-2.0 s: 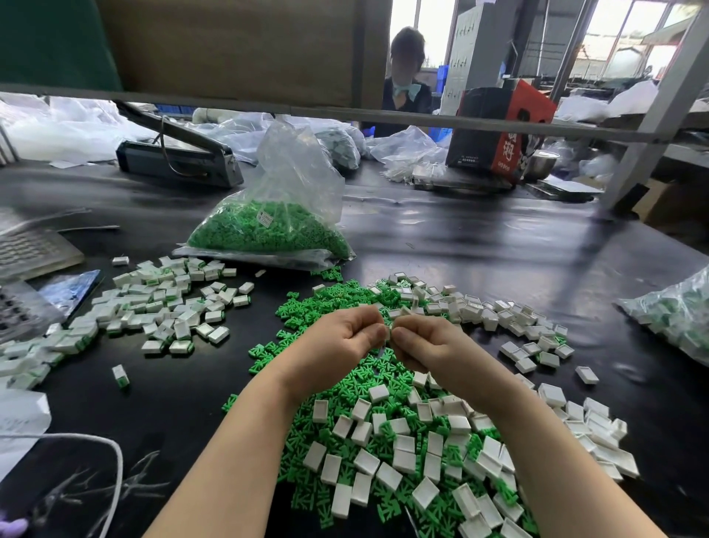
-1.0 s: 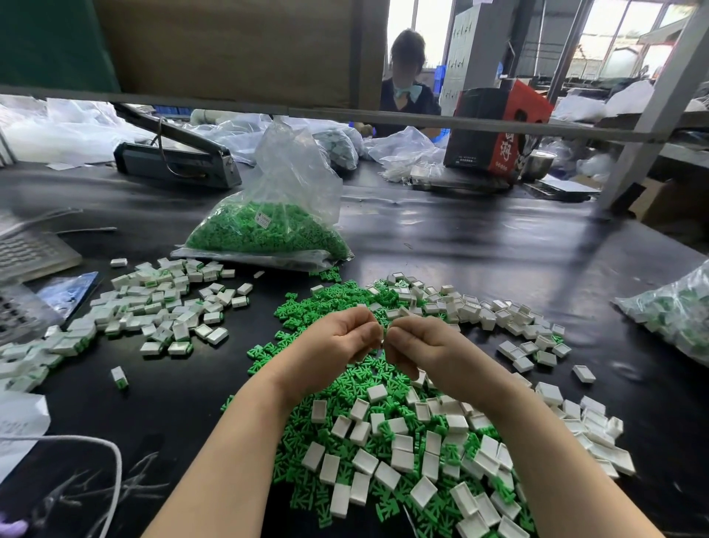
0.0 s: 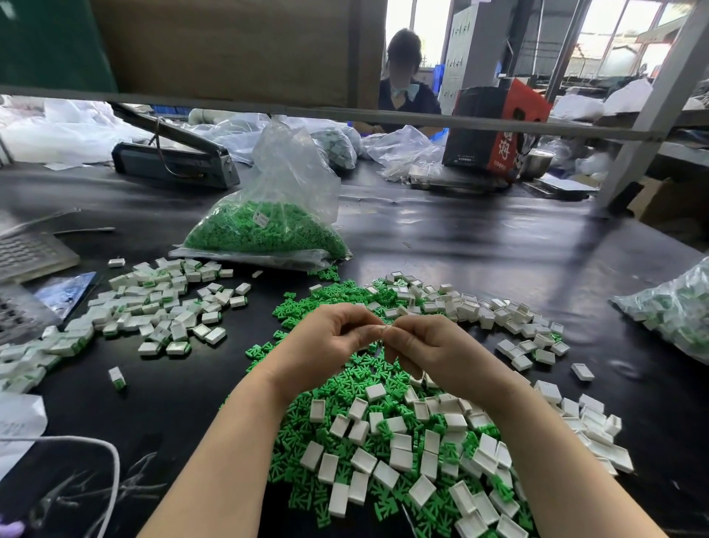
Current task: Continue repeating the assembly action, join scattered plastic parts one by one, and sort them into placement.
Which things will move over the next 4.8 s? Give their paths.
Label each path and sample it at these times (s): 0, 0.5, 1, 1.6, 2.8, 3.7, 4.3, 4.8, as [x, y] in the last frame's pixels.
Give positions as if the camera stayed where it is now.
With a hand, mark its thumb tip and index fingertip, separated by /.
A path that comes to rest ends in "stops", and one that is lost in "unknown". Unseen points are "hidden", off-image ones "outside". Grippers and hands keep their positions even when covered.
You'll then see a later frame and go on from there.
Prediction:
left hand: [386, 331]/[391, 336] [388, 321]/[393, 311] [381, 314]/[390, 324] [391, 316]/[392, 322] [391, 317]/[390, 326] [238, 313]/[241, 325] [260, 304]/[246, 292] [390, 319]/[388, 302]
right hand: [382, 330]/[388, 359] [394, 297]/[368, 345] [393, 303]/[370, 335] [390, 305]/[357, 314] [388, 308]/[364, 323] [441, 287]/[424, 314] [434, 327]/[430, 315] [410, 321]/[410, 315]

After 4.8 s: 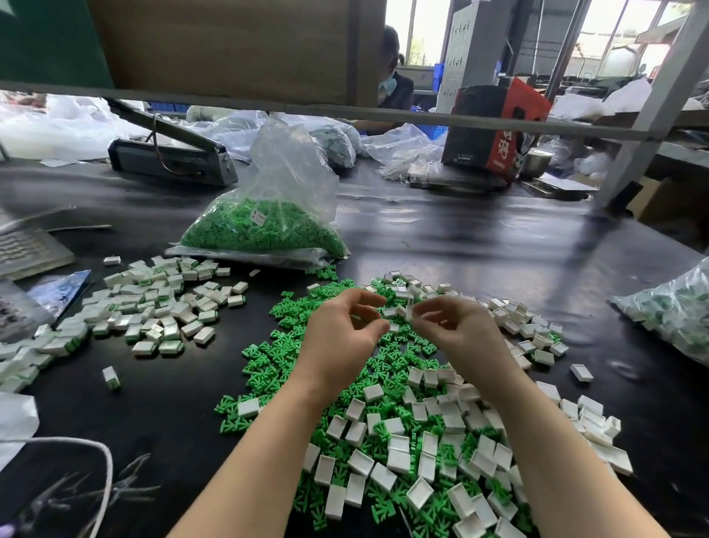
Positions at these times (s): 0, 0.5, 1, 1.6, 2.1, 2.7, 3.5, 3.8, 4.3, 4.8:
small white plastic housing: [408, 314] [390, 300] [375, 286] [368, 287] [381, 290] [393, 300] [393, 309] [393, 319] [387, 326] [385, 323]
small green plastic clip: hidden hidden hidden hidden [407, 294] [401, 292] [401, 304] [397, 314] [392, 315] [387, 315]
left hand: [388, 319]/[386, 302] [396, 305]/[394, 297] [374, 293]/[378, 281] [370, 288]/[370, 280] [386, 293]/[381, 289] [396, 303]/[394, 300] [394, 309]/[391, 305] [391, 325]/[393, 321] [387, 328]/[389, 340] [383, 324]/[390, 335]
right hand: [408, 321]/[409, 315] [392, 315]/[392, 305] [385, 354]/[382, 344] [402, 309]/[400, 289] [413, 293]/[410, 290] [406, 292]/[403, 291] [403, 302]/[401, 310] [398, 317]/[404, 335] [390, 327]/[397, 347] [384, 326]/[397, 345]

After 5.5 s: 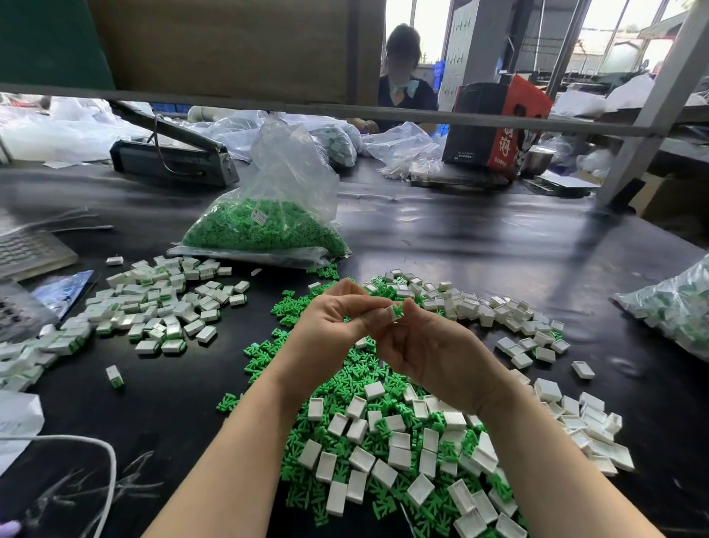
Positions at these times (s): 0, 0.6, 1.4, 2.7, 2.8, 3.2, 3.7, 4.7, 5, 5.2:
left hand: [394, 313]/[402, 305] [391, 310]/[401, 304] [390, 312]/[398, 307] [385, 329]/[375, 346] [384, 332]/[378, 349] [380, 330]/[386, 338] [387, 318]/[393, 320] [379, 320]/[376, 323] stops
right hand: [401, 303]/[370, 323] [398, 303]/[368, 322] [397, 302]/[366, 325] [381, 327]/[391, 348] [378, 331]/[390, 354] [378, 329]/[390, 357] [392, 292]/[368, 339] [378, 310]/[356, 325] stops

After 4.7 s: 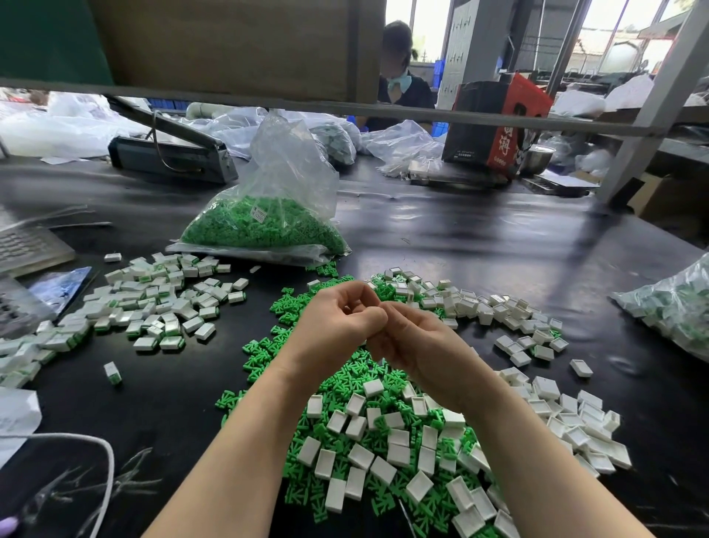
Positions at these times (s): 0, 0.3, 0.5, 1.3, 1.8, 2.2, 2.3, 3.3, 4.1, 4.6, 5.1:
left hand: [380, 317]/[376, 321] [381, 319]/[377, 323] [384, 319]/[379, 322] [379, 305]/[377, 304] [223, 319]/[213, 320] [232, 307]/[221, 307] [255, 299]/[249, 301] [399, 323]/[398, 319] [405, 322]/[392, 295] [386, 307]/[371, 297] [381, 300]/[380, 280]
right hand: [379, 307]/[357, 322] [380, 309]/[355, 321] [380, 309]/[357, 322] [396, 282]/[371, 327] [431, 306]/[432, 318] [407, 338]/[406, 323] [406, 333]/[406, 324] [382, 337]/[395, 319] [381, 355]/[382, 342] [398, 319]/[397, 318] [397, 305]/[393, 292]

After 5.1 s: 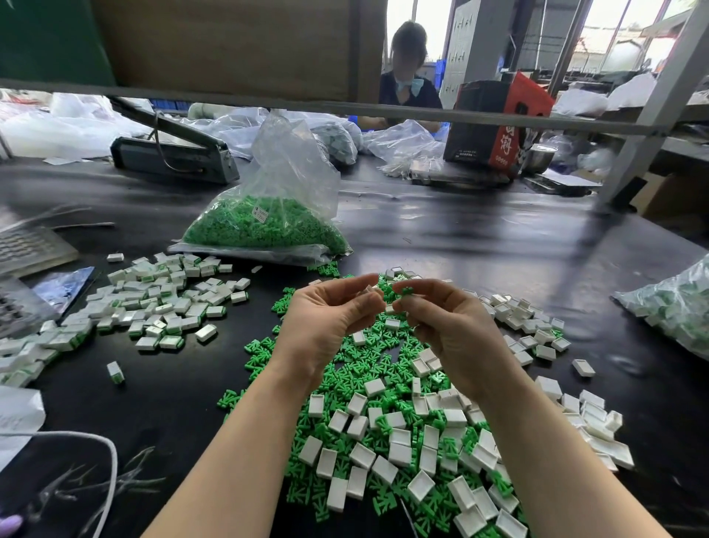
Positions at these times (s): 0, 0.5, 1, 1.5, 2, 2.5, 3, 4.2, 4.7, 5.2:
small white plastic housing: [374, 292] [371, 293] [378, 299] [378, 300] [376, 301] [384, 307] [382, 312] [384, 321] [383, 328] hidden
small green plastic clip: [403, 293] [395, 295] [393, 294] [391, 299] [388, 306] [391, 305] [387, 310] [388, 317] hidden hidden
left hand: [382, 300]/[380, 280] [380, 298]/[377, 279] [374, 280]/[381, 304] [376, 279]/[380, 303] [377, 286]/[378, 308] [387, 293]/[384, 311] [379, 311]/[381, 313] [380, 319]/[375, 334] [380, 327]/[377, 339] [377, 332]/[378, 343]
right hand: [398, 305]/[393, 291] [398, 298]/[402, 290] [396, 297]/[401, 290] [392, 303]/[395, 299] [389, 311]/[393, 306] [392, 312]/[392, 305] [391, 313]/[389, 305] [386, 322]/[391, 344] [382, 333]/[395, 353] [381, 338]/[396, 357]

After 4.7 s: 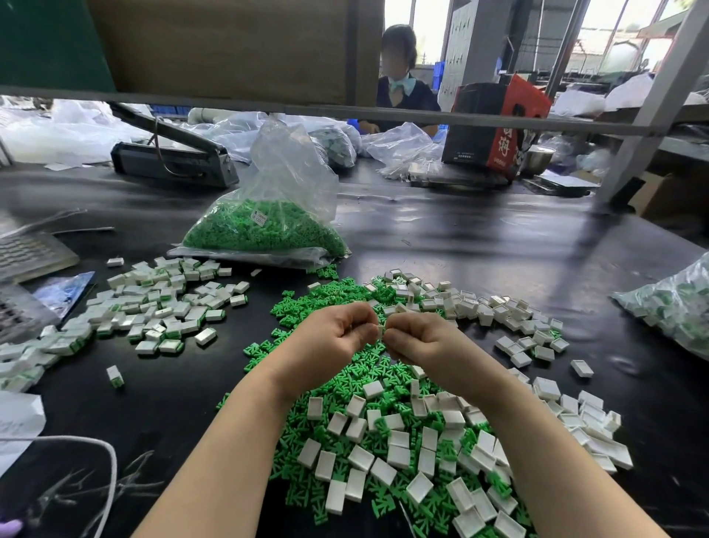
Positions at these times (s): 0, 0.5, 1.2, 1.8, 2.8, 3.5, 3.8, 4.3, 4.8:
left hand: [378, 329]/[375, 341] [375, 334]/[377, 345] [374, 332]/[372, 343] [374, 329]/[376, 339] [382, 304]/[390, 307] [377, 314]/[379, 315] [380, 314]/[379, 317] [379, 313]/[380, 316] [380, 314]/[385, 318]
right hand: [380, 335]/[394, 355] [379, 341]/[395, 359] [378, 339]/[390, 358] [375, 335]/[387, 357] [393, 288]/[367, 310] [379, 296]/[352, 309] [377, 299]/[342, 294] [380, 296]/[340, 301] [376, 298]/[342, 291]

